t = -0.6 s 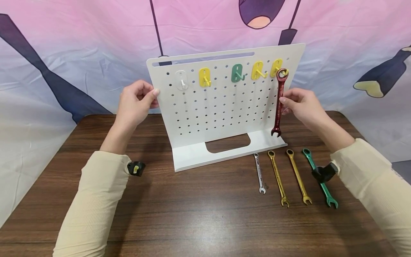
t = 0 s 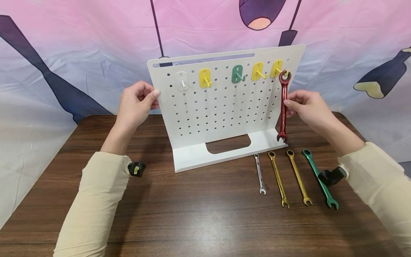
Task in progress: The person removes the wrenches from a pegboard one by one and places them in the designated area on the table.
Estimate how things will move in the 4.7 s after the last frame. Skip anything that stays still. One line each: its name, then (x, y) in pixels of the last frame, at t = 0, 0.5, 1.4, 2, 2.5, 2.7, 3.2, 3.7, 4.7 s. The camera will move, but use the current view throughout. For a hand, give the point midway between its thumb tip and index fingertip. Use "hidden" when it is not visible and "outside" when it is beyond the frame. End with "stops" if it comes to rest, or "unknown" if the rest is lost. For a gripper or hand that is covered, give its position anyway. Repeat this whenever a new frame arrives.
red combination wrench: (284, 106) (287, 109) (291, 107) (294, 105) (302, 111) (303, 120) (318, 145) (333, 168) (342, 179)
right hand: (280, 101) (282, 101) (286, 98) (290, 97) (296, 104) (299, 112) (312, 137) (325, 159) (332, 170)

